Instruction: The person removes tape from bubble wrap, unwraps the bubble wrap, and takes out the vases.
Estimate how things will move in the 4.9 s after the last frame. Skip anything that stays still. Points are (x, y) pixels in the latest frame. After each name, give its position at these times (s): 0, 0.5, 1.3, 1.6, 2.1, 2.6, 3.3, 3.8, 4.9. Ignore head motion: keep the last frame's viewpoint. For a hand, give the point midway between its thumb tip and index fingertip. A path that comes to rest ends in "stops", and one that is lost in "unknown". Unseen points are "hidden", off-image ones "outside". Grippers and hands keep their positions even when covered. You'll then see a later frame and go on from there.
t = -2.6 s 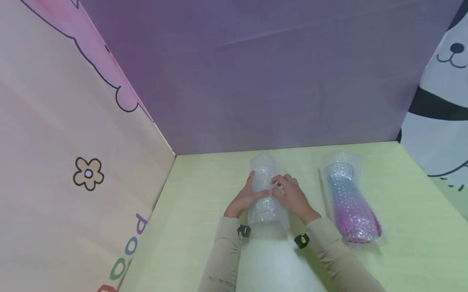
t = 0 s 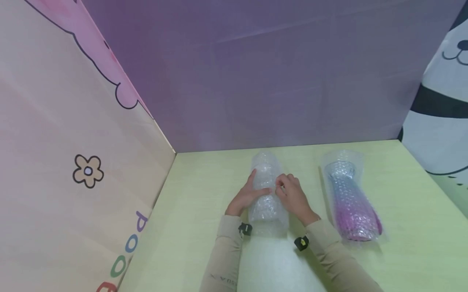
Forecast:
right hand: (278, 188) (285, 185) (297, 184) (297, 188) (297, 192) (302, 191) (316, 180) (298, 185) (282, 196)

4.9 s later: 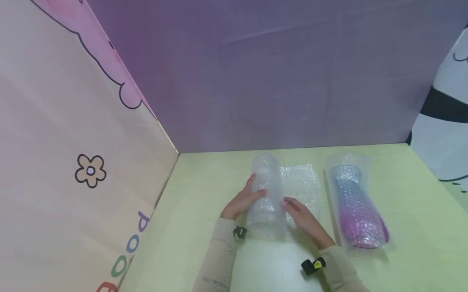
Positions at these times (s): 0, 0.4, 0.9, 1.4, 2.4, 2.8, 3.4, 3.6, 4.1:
right hand: (284, 199) (282, 196) (279, 190) (279, 190) (277, 194) (277, 195) (281, 193) stops

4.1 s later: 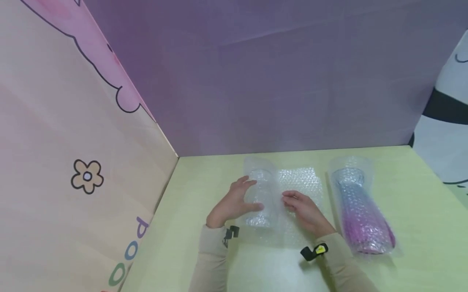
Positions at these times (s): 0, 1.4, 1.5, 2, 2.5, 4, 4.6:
clear bubble wrap sheet: (275, 203) (272, 204) (272, 204) (271, 205) (271, 204) (269, 205) (266, 204)
left hand: (261, 193) (262, 203) (260, 201) (256, 195) (253, 193) (235, 189) (223, 187)
right hand: (284, 197) (282, 191) (281, 192) (275, 198) (270, 199) stops

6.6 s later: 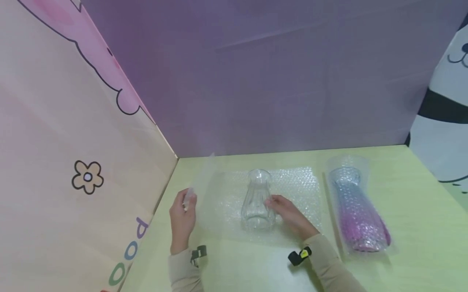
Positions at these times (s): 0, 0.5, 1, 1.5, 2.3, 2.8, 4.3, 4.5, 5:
left hand: (194, 192) (188, 193) (184, 195) (183, 197) (184, 204) (182, 205) (230, 198) stops

